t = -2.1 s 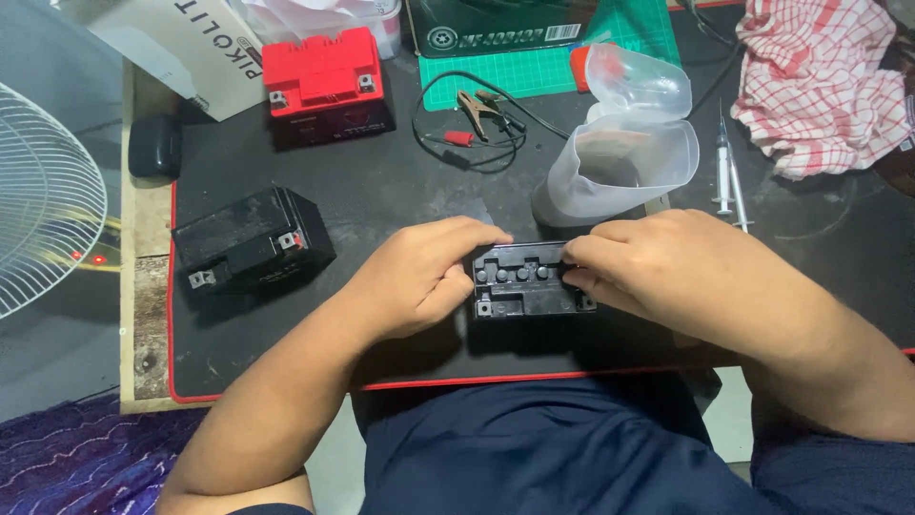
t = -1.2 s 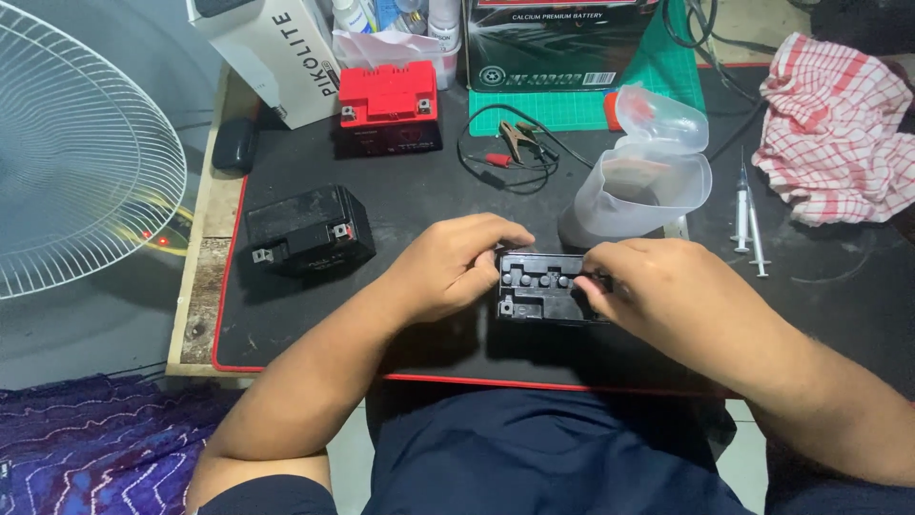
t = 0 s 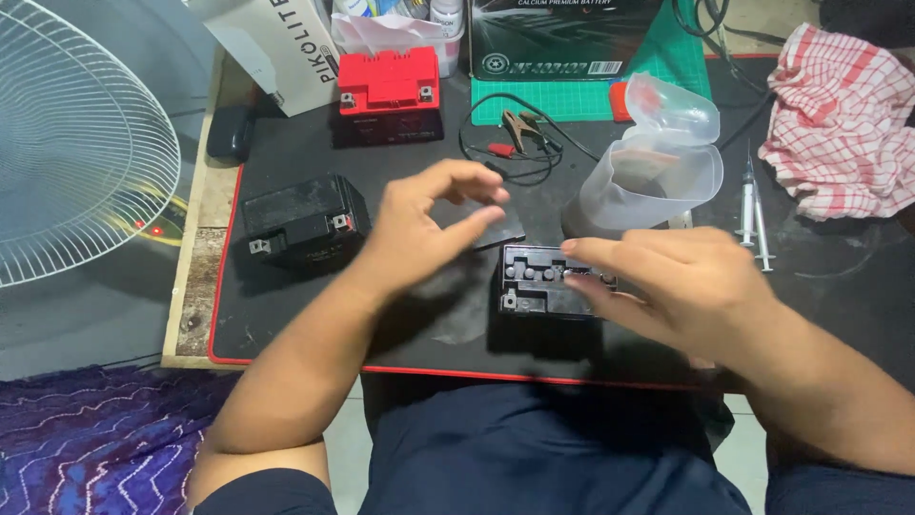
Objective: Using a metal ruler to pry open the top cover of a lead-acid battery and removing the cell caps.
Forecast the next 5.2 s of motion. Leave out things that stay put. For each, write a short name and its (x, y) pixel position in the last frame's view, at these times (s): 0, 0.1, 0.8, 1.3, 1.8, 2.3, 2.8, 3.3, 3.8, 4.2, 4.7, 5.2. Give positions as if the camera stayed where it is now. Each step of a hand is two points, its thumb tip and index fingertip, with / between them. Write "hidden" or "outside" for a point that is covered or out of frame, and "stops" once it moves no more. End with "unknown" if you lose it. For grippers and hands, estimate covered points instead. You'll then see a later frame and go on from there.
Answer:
left hand: (500, 215)/(500, 188) (482, 211)/(488, 185) (466, 238)/(475, 217) (458, 264)/(482, 233) (470, 256)/(487, 244) (455, 255)/(481, 237) (464, 249)/(479, 241) (462, 259)/(477, 243) (460, 258)/(477, 242) (458, 258)/(479, 240) (458, 254)/(481, 239) (450, 249)/(480, 234)
right hand: (573, 280)/(571, 251) (595, 282)/(594, 254) (600, 283)/(596, 263) (620, 289)/(615, 272) (660, 282)/(622, 270) (642, 288)/(615, 280) (641, 290)/(619, 283) (636, 300)/(639, 293) (637, 297)/(617, 287) (635, 298)/(615, 285) (636, 290)/(645, 291) (646, 289)/(619, 284)

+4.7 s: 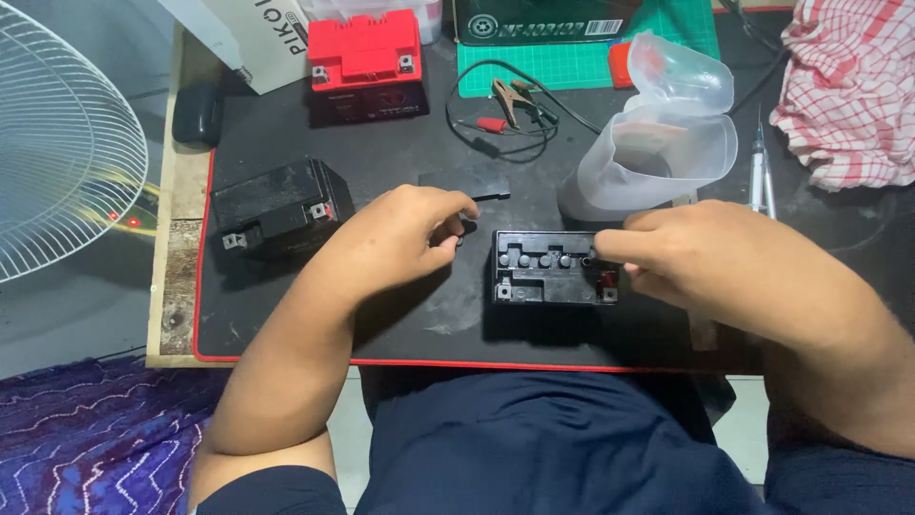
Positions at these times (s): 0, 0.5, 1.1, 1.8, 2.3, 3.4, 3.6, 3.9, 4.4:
small black rubber cell cap: hidden hidden hidden hidden (602, 259) (532, 272) hidden hidden hidden
left hand: (448, 241)/(472, 224) (440, 236)/(471, 219) (440, 230)/(469, 214) (445, 225)/(465, 211) (442, 225)/(469, 210) (533, 286)/(539, 243) (508, 250)/(515, 217) (465, 219)/(459, 211) (477, 244)/(470, 238)
right hand: (639, 274)/(648, 276) (649, 273)/(621, 268) (640, 273)/(646, 279) (638, 278)/(643, 275) (634, 273)/(640, 269) (551, 275)/(552, 279) (556, 275)/(549, 249) (582, 260)/(578, 222) (582, 265)/(579, 221)

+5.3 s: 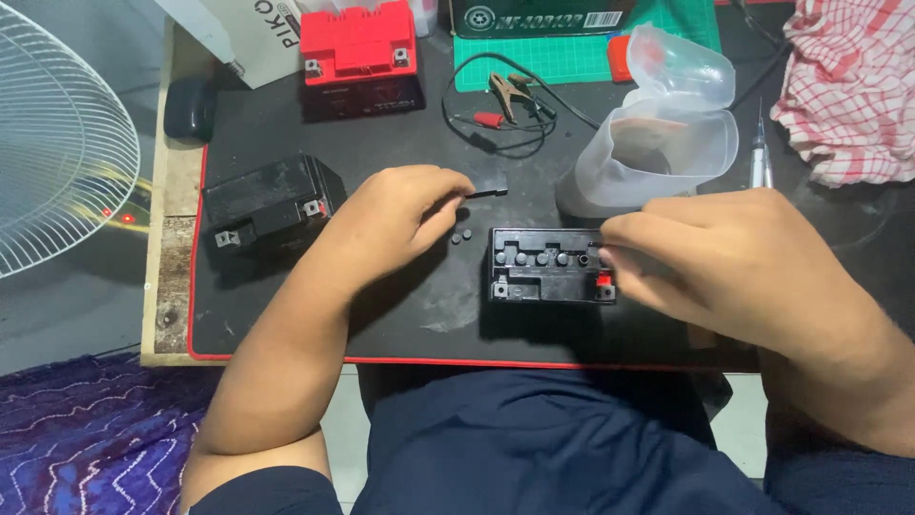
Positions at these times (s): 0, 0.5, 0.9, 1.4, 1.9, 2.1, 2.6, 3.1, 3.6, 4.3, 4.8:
small black rubber cell cap: (562, 257) hidden hidden hidden (568, 246) (559, 250) (533, 263) hidden hidden hidden (465, 219)
left hand: (456, 203)/(468, 193) (474, 209)/(481, 200) (488, 219)/(497, 216) (489, 211)/(502, 202) (487, 209)/(500, 197) (495, 225)/(507, 211) (531, 294)/(532, 254) (444, 208)/(454, 200) (437, 240)/(446, 236) (441, 240)/(457, 237) (448, 232)/(462, 219)
right hand: (619, 249)/(621, 246) (596, 259)/(564, 255) (595, 261)/(576, 258) (602, 263)/(587, 264) (603, 250)/(595, 248) (606, 245)/(596, 250) (558, 270)/(556, 280) (578, 251)/(563, 234) (586, 242)/(561, 231) (580, 249)/(560, 233) (577, 251)/(562, 235)

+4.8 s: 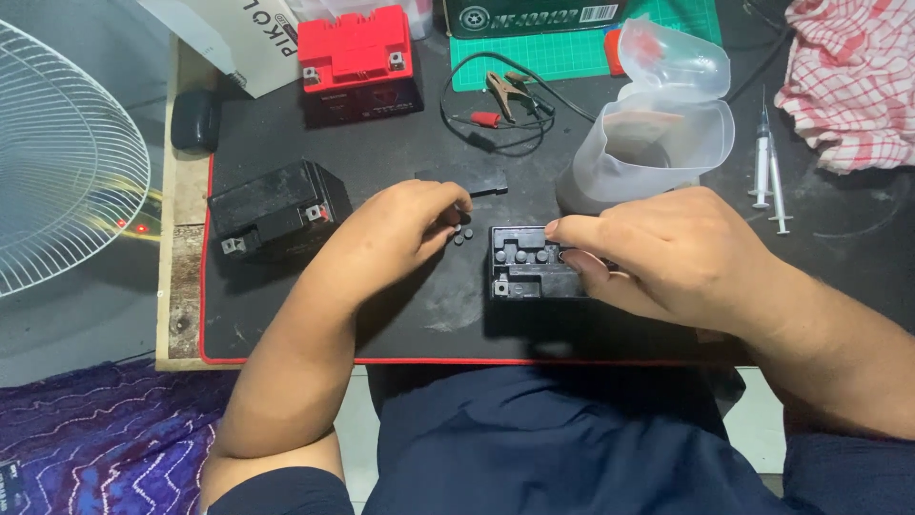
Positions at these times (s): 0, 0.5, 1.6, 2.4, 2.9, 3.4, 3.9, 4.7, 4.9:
left hand: (448, 232)/(462, 219) (436, 238)/(464, 222) (449, 250)/(470, 221) (473, 215)/(480, 208) (477, 216)/(482, 210) (476, 215)/(481, 210) (475, 218)/(481, 214) (481, 221)/(488, 216) (511, 261)/(513, 242)
right hand: (574, 247)/(558, 231) (574, 246)/(558, 230) (590, 240)/(557, 235) (584, 258)/(545, 256) (591, 254)/(542, 252) (586, 248)/(546, 250) (583, 250)/(552, 245) (565, 250)/(553, 244) (558, 255)/(536, 249)

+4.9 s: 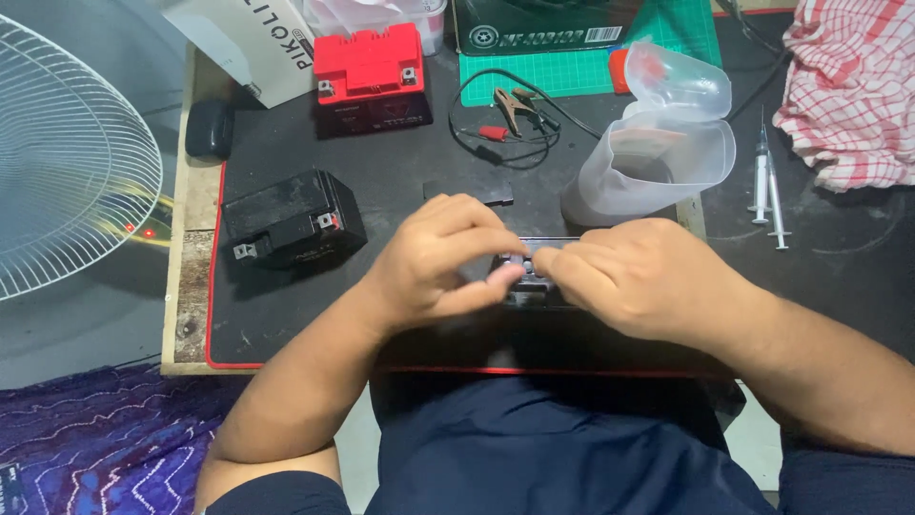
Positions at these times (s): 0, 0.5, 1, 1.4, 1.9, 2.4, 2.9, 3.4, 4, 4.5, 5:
small black rubber cell cap: hidden (533, 282) hidden hidden hidden hidden (455, 251) stops
left hand: (518, 269)/(520, 250) (526, 295)/(529, 263) (490, 243)/(494, 228) (471, 212)/(476, 202) (463, 238)/(472, 230) (446, 250)/(464, 229) (440, 261)/(453, 235) stops
right hand: (564, 264)/(542, 258) (545, 284)/(544, 281) (556, 275)/(540, 271) (565, 261)/(551, 266) (567, 259)/(562, 254) (571, 253)/(564, 251) (570, 253)/(563, 252) (572, 254)/(566, 252) stops

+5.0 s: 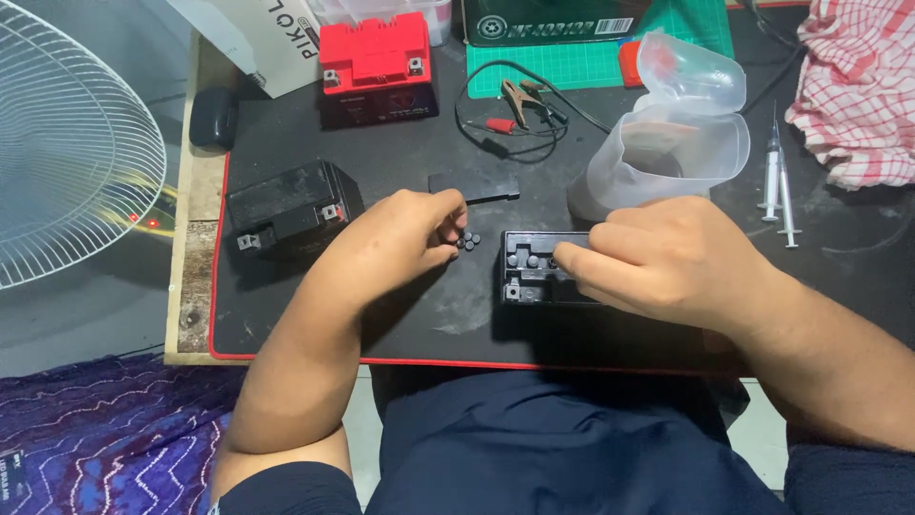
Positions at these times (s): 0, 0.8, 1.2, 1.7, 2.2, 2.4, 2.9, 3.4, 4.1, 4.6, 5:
left hand: (446, 252)/(452, 233) (447, 209)/(426, 219) (489, 249)/(457, 249) (492, 255)/(480, 256) (495, 257)/(481, 256) (494, 257)/(483, 255) (495, 255)/(483, 256) (493, 254)/(485, 255) (495, 253)/(490, 252) (527, 280)/(520, 250) (523, 270)/(521, 254)
right hand: (577, 251)/(578, 249) (578, 250)/(576, 250) (565, 243)/(548, 242) (572, 255)/(538, 253) (560, 251)/(538, 254) (559, 252)/(538, 254) (559, 252)/(539, 253) (562, 252)/(541, 252) (564, 254)/(537, 246) (553, 257)/(536, 253) (554, 253)/(535, 248)

